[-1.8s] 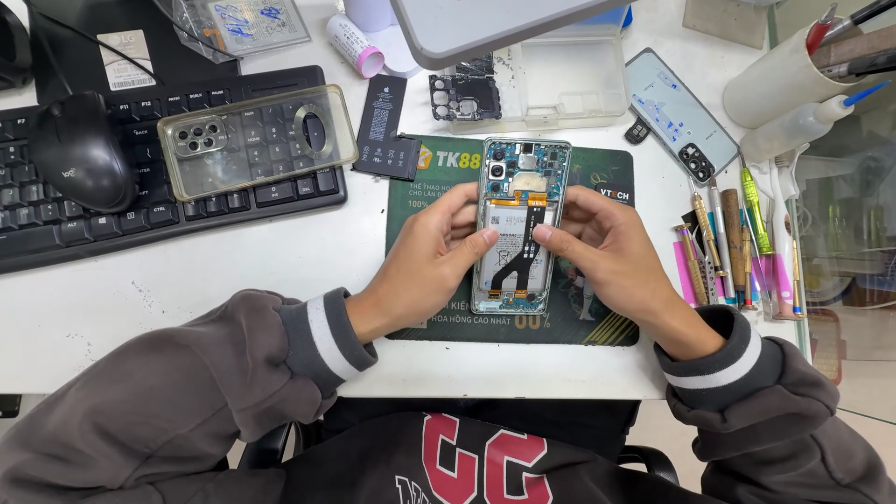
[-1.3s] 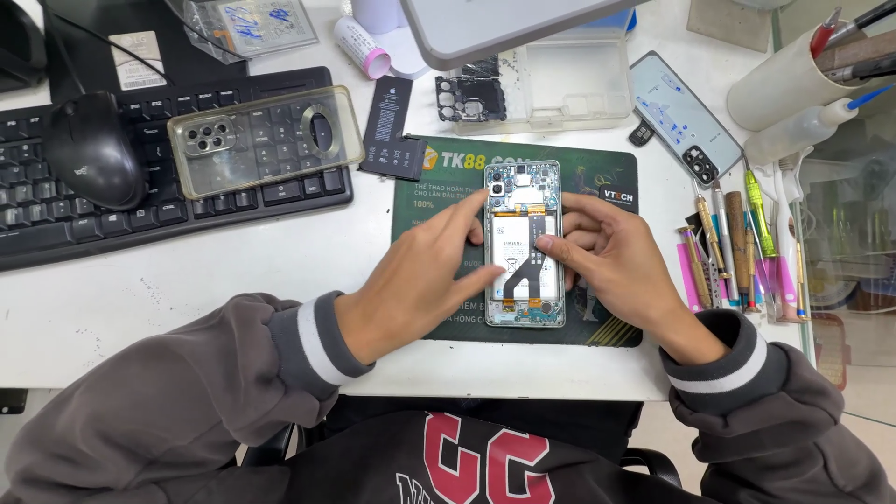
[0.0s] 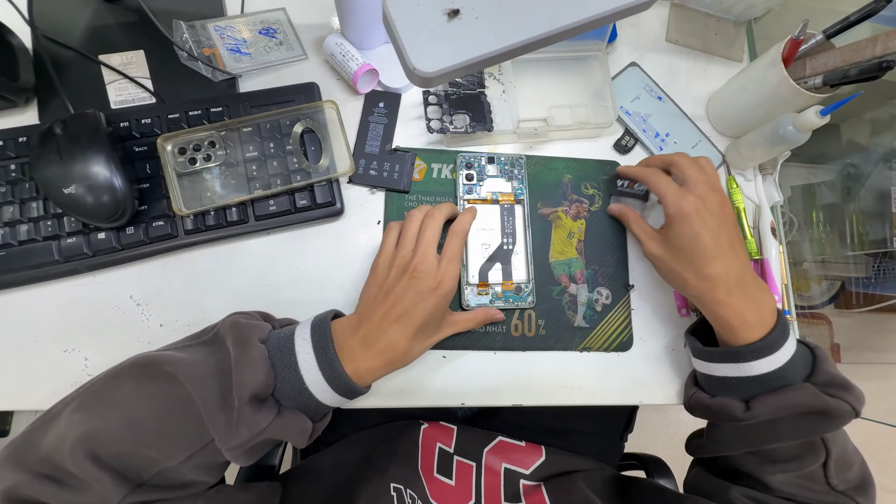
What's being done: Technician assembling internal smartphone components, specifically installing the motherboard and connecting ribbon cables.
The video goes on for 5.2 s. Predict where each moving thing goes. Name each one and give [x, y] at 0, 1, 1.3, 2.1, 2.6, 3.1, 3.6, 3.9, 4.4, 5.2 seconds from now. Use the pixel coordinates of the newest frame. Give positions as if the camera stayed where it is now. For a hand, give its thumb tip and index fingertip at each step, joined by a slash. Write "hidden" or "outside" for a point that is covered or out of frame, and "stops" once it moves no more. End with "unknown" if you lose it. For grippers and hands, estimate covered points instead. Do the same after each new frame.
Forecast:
black motherboard cover with film flap: [458, 109] [458, 109] [458, 109] [464, 107] [540, 227] [528, 254] [536, 265] [540, 269] [548, 280] [542, 281]
left hand: [500, 314]/[472, 216] [445, 217]/[440, 193] [466, 252]/[457, 231] [426, 128]/[434, 118] [499, 210]/[512, 196] [507, 226]/[512, 229] [506, 236]/[515, 232] [505, 242]/[518, 238] [512, 252]/[519, 248] [508, 250]/[514, 248]
right hand: [614, 207]/[619, 172] [622, 201]/[619, 178] [618, 202]/[614, 179] [610, 212]/[606, 190] [618, 211]/[605, 199] [547, 245]/[539, 232] [558, 253]/[550, 239] [562, 259]/[555, 244] [574, 262]/[563, 254] [571, 278]/[570, 256]

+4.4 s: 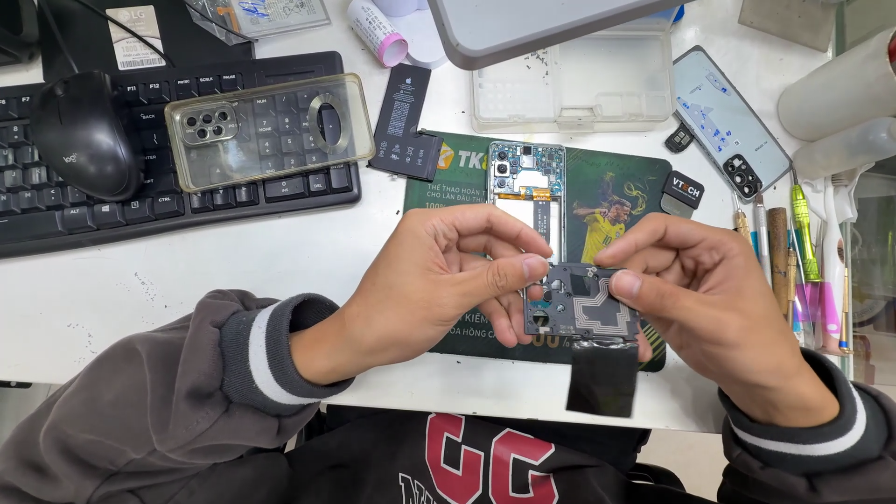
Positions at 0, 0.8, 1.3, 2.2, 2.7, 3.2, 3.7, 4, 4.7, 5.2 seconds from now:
opened smartphone with exposed internals: [528, 216] [528, 216] [528, 216] [528, 216] [530, 231] [537, 311] stops
black motherboard cover with film flap: [582, 302] [576, 303] [576, 305] [577, 302] [634, 234] [555, 247] [537, 248] stops
left hand: [545, 269]/[551, 263] [540, 267]/[546, 263] [539, 271]/[549, 265] [525, 274]/[559, 263] [517, 342]/[521, 246] [525, 407]/[530, 323] [524, 349]/[505, 323] [505, 283]/[490, 265] [509, 284]/[498, 267] [509, 287]/[500, 266]
right hand: [612, 281]/[599, 269] [607, 298]/[607, 273] [605, 303]/[612, 276] [608, 292]/[612, 262] [662, 218]/[668, 197] [575, 237]/[569, 221] [563, 242]/[562, 229] [561, 243]/[557, 232] [550, 240]/[553, 227] [547, 237]/[554, 235]

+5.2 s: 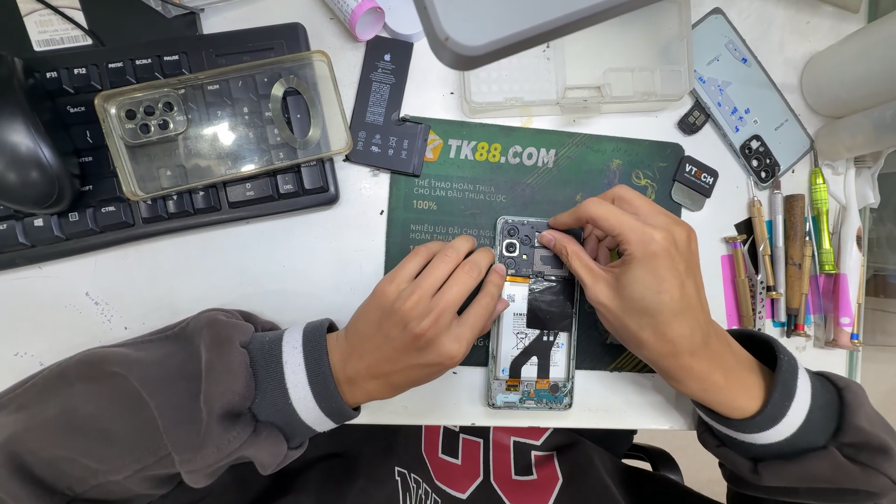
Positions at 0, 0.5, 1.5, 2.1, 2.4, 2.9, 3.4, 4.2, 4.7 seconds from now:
left hand: [507, 298]/[496, 273] [509, 300]/[496, 273] [510, 298]/[496, 269] [508, 289]/[497, 274] [507, 294]/[500, 266] [506, 299]/[491, 235] [504, 303]/[494, 244] [500, 305]/[492, 243] [510, 310]/[488, 228]
right hand: [547, 235]/[555, 232] [530, 264]/[555, 233] [522, 264]/[551, 225] [532, 261]/[553, 229] [530, 261]/[552, 229] [531, 258]/[553, 233] [530, 258]/[547, 212] [532, 258]/[524, 234] [532, 259]/[525, 232]

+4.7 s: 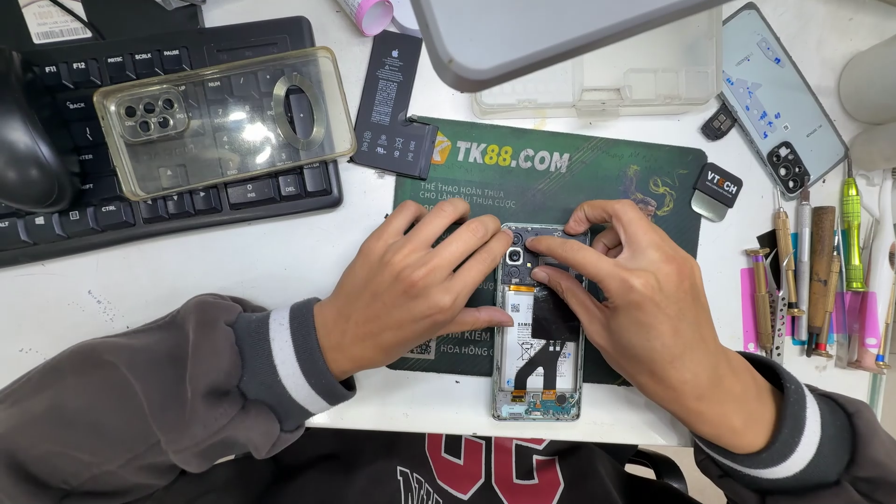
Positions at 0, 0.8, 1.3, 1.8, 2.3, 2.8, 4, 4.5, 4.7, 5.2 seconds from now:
left hand: [518, 319]/[498, 234] [522, 319]/[495, 248] [507, 310]/[492, 250] [515, 298]/[513, 283] [510, 290]/[519, 276] [510, 282]/[524, 278] [516, 284]/[524, 279] [505, 289]/[529, 287] stops
right hand: [543, 266]/[537, 239] [542, 263]/[526, 237] [540, 263]/[527, 234] [541, 263]/[526, 240] [542, 262]/[525, 238] [546, 279]/[554, 238] [570, 282]/[565, 223] [572, 267]/[571, 241] [573, 262]/[576, 232] [577, 264]/[594, 245]

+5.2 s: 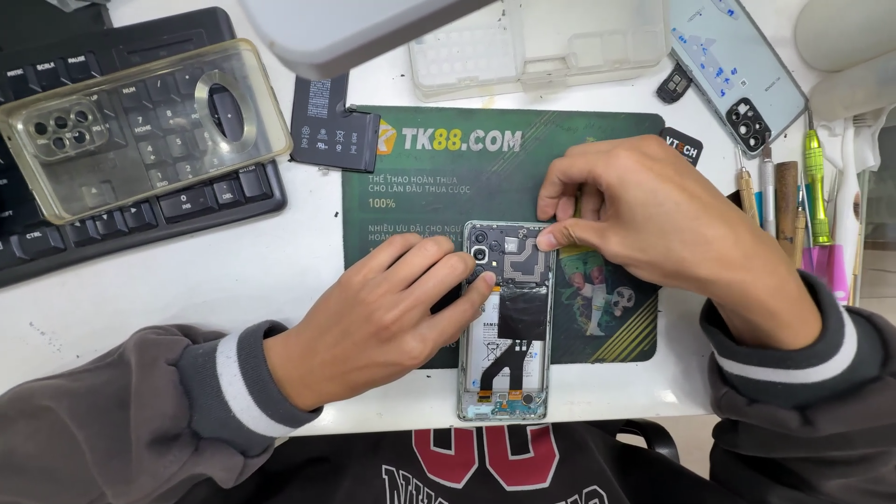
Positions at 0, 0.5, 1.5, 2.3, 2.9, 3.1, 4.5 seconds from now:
opened smartphone with exposed internals: [505, 321] [505, 322] [505, 324] [508, 325] [508, 324] [507, 322] [508, 298]
black motherboard cover with film flap: [508, 255] [509, 256] [511, 258] [511, 259] [507, 258] [506, 257] [509, 230]
left hand: [462, 286]/[486, 283] [472, 288]/[489, 281] [469, 289]/[488, 284] [474, 293]/[488, 286] [471, 303]/[486, 281] [501, 384]/[489, 322] [485, 334]/[439, 269]
right hand: [538, 247]/[553, 226] [558, 250]/[556, 238] [534, 287]/[546, 231] [518, 251]/[539, 244] [506, 224]/[530, 233] [505, 221]/[533, 228] [495, 250]/[518, 201]

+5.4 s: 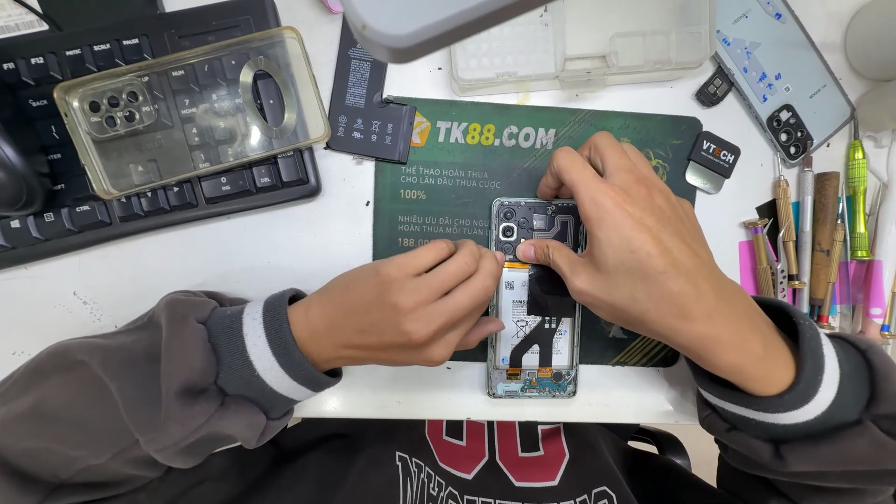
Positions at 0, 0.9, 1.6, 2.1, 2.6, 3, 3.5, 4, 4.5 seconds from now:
opened smartphone with exposed internals: [535, 298] [538, 297] [537, 266] [533, 244] [538, 259] [538, 259] [538, 259] [538, 259] [533, 250]
black motherboard cover with film flap: [538, 230] [539, 229] [537, 199] [535, 180] stops
small black speaker module: [714, 88] [714, 88] [714, 88] [714, 88] [714, 88] [714, 88] [702, 96] [755, 164] [532, 329]
left hand: [507, 321]/[493, 264] [509, 312]/[487, 260] [512, 374]/[489, 258] [496, 353]/[493, 241] [492, 296]/[477, 248] [481, 279]/[473, 250] [476, 273]/[471, 248] [489, 311]/[486, 284] [489, 314]/[481, 298]
right hand: [524, 251]/[554, 201] [525, 261]/[553, 200] [540, 221]/[545, 168] [838, 93]/[863, 54] unknown

